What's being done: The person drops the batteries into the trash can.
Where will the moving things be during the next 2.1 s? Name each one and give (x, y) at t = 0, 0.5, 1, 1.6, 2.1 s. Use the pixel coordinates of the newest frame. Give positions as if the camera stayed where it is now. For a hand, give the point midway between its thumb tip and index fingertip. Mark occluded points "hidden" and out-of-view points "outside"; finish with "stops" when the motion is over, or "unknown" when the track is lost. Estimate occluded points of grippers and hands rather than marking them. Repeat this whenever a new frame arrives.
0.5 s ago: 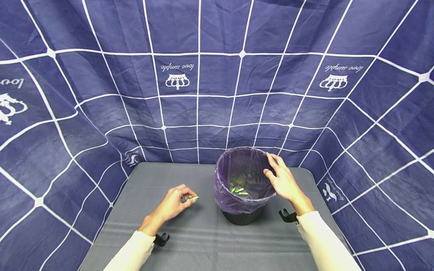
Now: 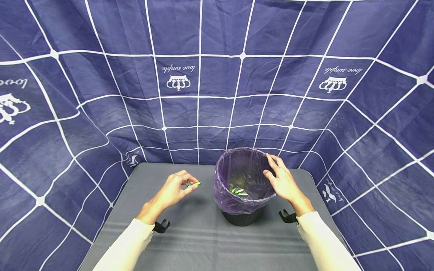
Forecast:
small green and yellow battery: (195, 184) (199, 173) (206, 163) (218, 154) (231, 148)
left hand: (194, 188) (199, 175) (205, 165) (217, 155) (231, 149)

